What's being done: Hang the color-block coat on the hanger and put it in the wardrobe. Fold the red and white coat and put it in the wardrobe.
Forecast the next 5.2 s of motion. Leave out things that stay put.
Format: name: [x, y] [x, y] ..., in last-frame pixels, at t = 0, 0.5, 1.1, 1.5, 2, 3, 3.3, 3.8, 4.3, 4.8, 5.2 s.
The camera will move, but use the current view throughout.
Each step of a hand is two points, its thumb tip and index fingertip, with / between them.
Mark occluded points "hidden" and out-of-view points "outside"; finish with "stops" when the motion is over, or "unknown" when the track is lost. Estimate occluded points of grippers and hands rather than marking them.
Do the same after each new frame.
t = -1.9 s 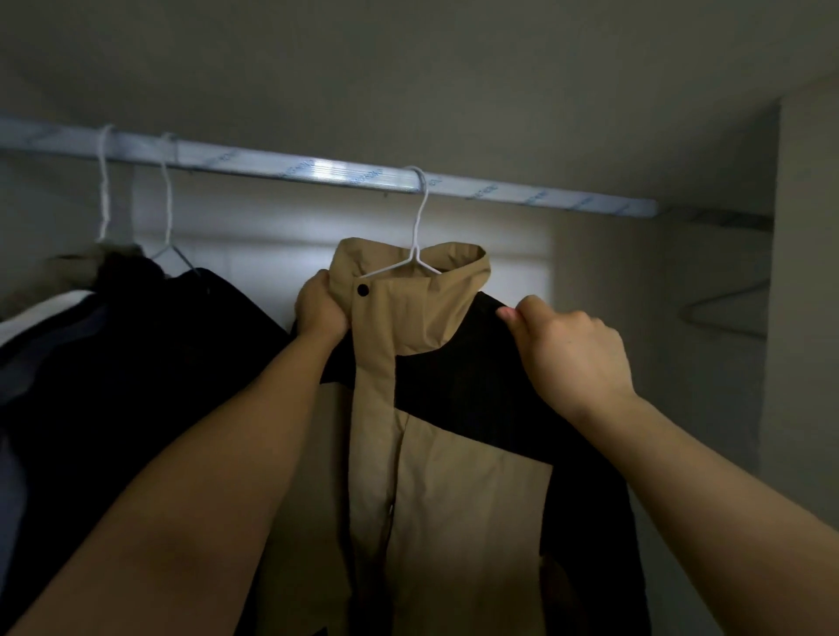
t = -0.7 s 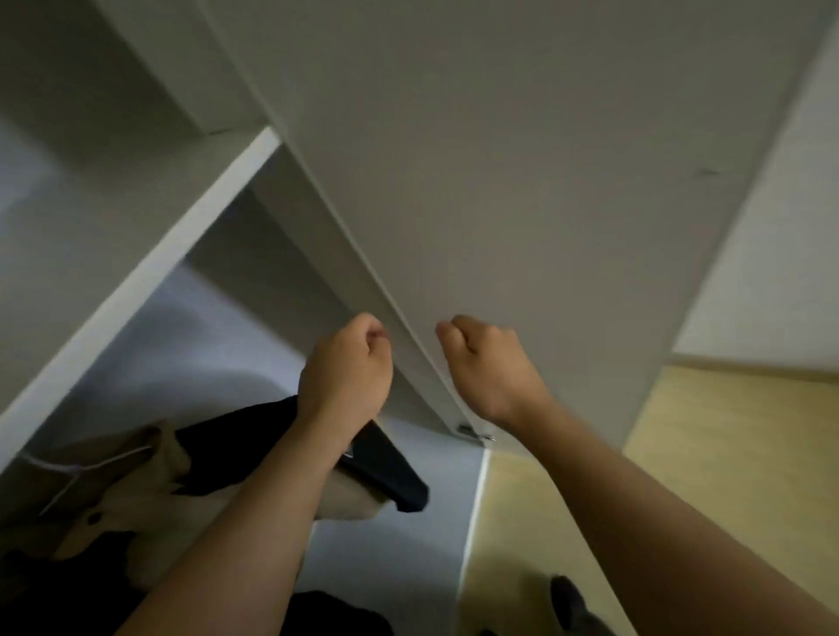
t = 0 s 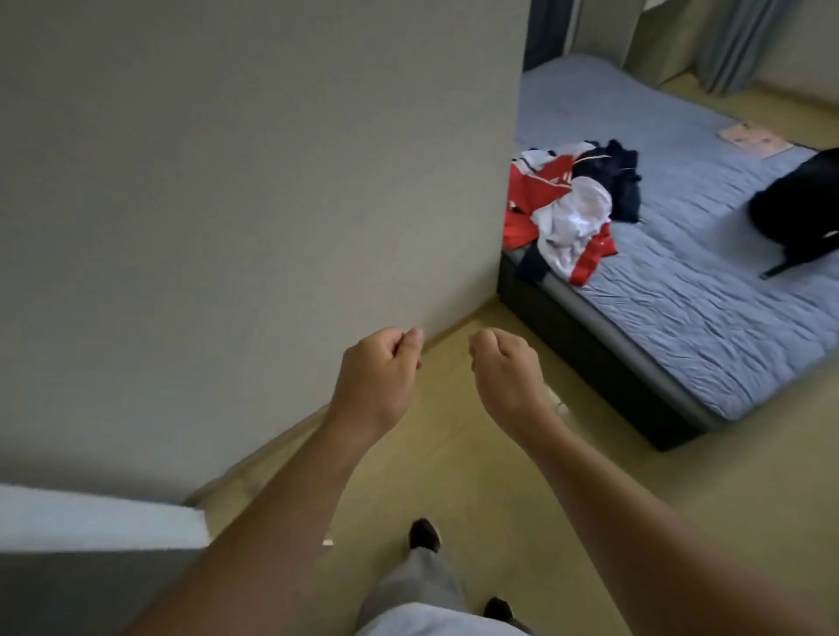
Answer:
red and white zip jacket: [572, 223] [572, 223] [572, 223] [580, 216] [567, 230] [706, 177] [785, 156] outside [815, 193] [692, 255] [710, 252]
left hand: [414, 327]/[410, 367] [574, 191]/[560, 208] [612, 193]/[608, 197] [604, 247]/[608, 253] [585, 269]/[590, 269] [794, 6]/[828, 4] outside outside [797, 67]/[809, 60] [681, 138]/[681, 145] [731, 128]/[728, 128]
right hand: [480, 335]/[482, 368] [630, 218]/[621, 227] [660, 210]/[655, 206] [654, 236]/[650, 238] [641, 256]/[637, 260] [791, 140]/[790, 140] outside outside outside outside outside

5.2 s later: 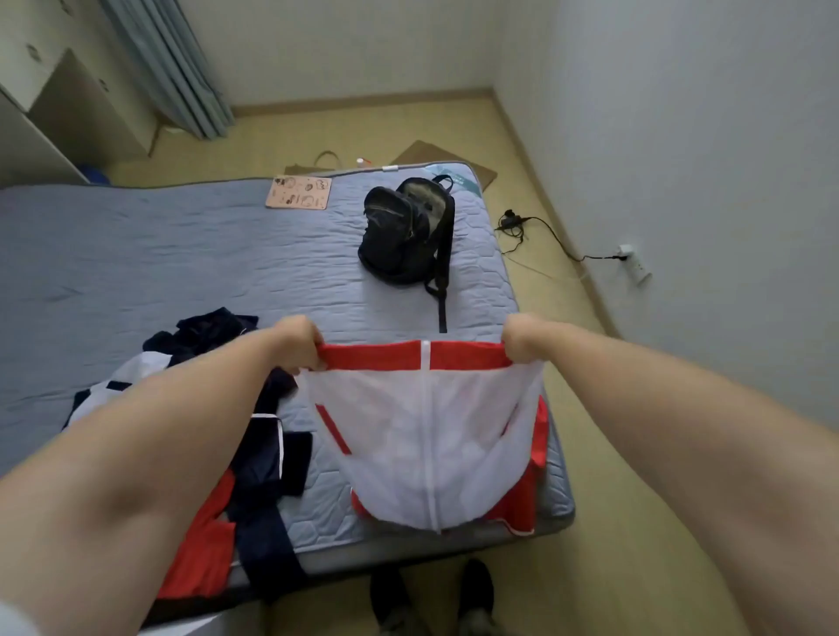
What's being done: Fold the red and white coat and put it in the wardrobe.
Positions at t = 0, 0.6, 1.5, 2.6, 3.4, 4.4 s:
red and white zip jacket: [427, 446] [423, 115] [405, 397] [387, 358] [416, 351] [402, 367]
left hand: [319, 372]/[315, 370] [253, 43]/[250, 55] [331, 499]/[347, 481] [337, 333]/[327, 292] [304, 302]/[311, 294] [194, 212]/[231, 228]
right hand: [511, 349]/[515, 354] [578, 38]/[571, 17] [470, 477]/[464, 474] [399, 276]/[392, 288] [512, 251]/[507, 229] [513, 215]/[504, 217]

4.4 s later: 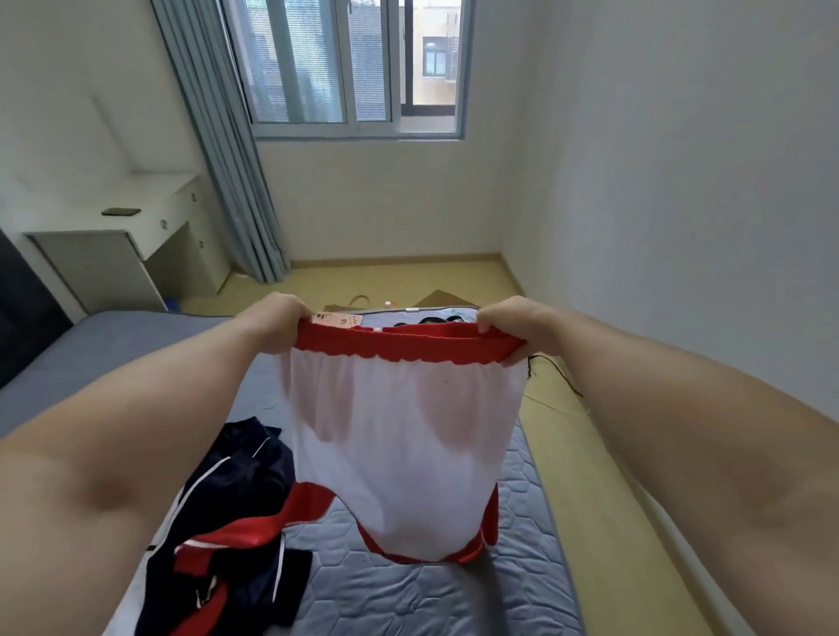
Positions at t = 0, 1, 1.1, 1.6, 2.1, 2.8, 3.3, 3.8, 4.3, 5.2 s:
red and white zip jacket: [406, 446] [421, 594] [421, 593] [415, 386] [414, 323] [417, 519] [420, 554] [418, 567] stops
left hand: [281, 327]/[302, 339] [319, 532]/[331, 522] [313, 519]/[326, 517] [338, 286]/[345, 284] [316, 310]/[325, 305] [325, 635]/[343, 633] outside outside outside outside

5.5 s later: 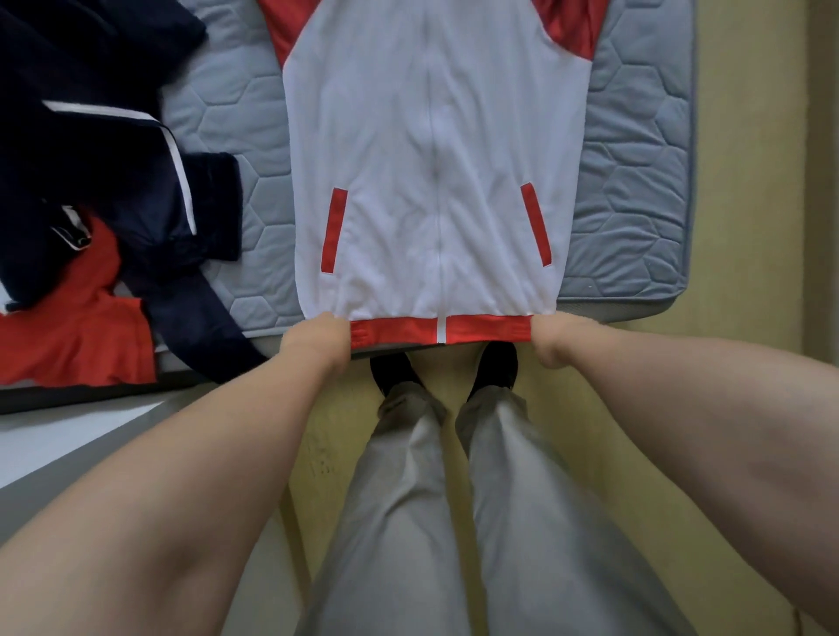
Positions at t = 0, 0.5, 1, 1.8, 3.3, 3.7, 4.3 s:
red and white zip jacket: [434, 138] [430, 102] [430, 102] [408, 101] [433, 146] [422, 148] [414, 140]
left hand: [331, 345]/[337, 336] [432, 179]/[430, 179] [529, 163]/[531, 160] outside [422, 285]/[424, 286] [443, 294]/[447, 294] [489, 160]/[495, 200]
right hand: [548, 350]/[543, 339] [597, 122]/[589, 134] [717, 42]/[743, 44] outside [554, 193]/[506, 183] [532, 155]/[515, 151] outside

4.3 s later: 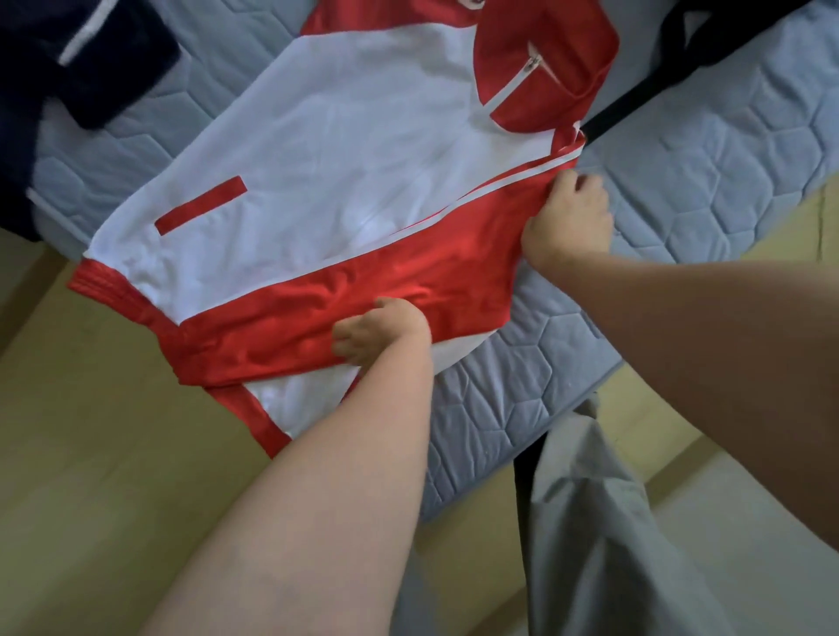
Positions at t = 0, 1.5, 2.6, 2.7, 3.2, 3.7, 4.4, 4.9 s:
red and white zip jacket: [374, 210] [350, 210] [372, 195] [375, 198] [381, 199] [367, 202] [359, 206] [362, 208]
left hand: [372, 301]/[350, 330] [121, 251]/[97, 248] [490, 311]/[492, 328] [504, 323]/[501, 334] [408, 236]/[383, 223] [243, 251]/[193, 256] [465, 322]/[463, 328] [500, 329]/[504, 336]
right hand: [549, 220]/[563, 190] [370, 210]/[375, 198] [568, 140]/[569, 116] [567, 140]/[565, 125] [563, 136]/[566, 123] [562, 161]/[566, 135] [492, 231]/[499, 216] [504, 263]/[496, 214]

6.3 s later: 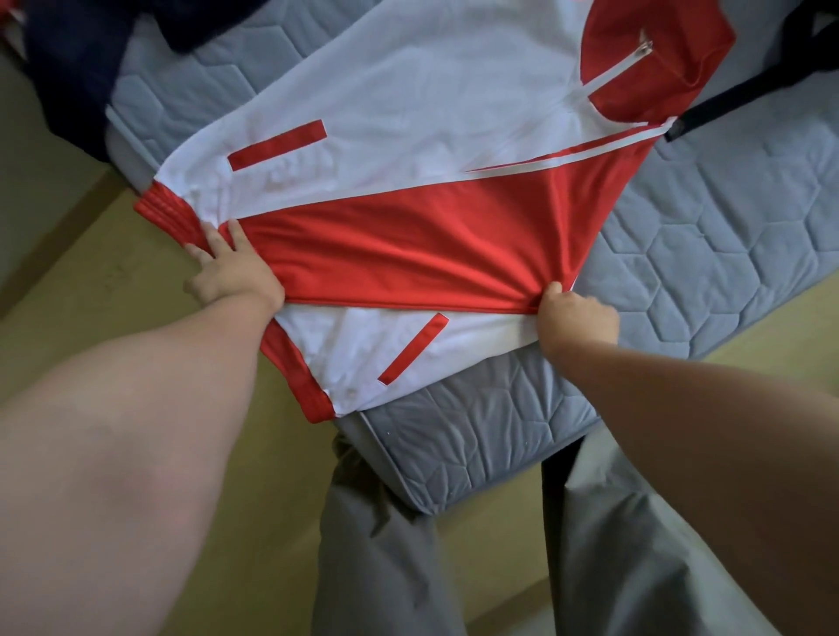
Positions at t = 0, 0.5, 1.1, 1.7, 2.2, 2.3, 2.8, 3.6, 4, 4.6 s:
red and white zip jacket: [433, 190] [451, 175] [463, 155] [456, 141] [428, 162] [427, 166] [429, 178] [417, 199] [425, 203] [434, 197]
left hand: [261, 281]/[225, 220] [411, 170]/[420, 130] [493, 118]/[503, 81] outside outside [425, 14]/outside outside/[470, 69] [364, 119]/[376, 116] [366, 169]/[369, 171] [414, 47]/[406, 58]
right hand: [569, 309]/[559, 305] [598, 152]/[596, 142] outside outside outside/[512, 26] outside/[460, 38] [430, 93]/[414, 147] [439, 262]/[445, 259] [442, 286]/[439, 299] outside

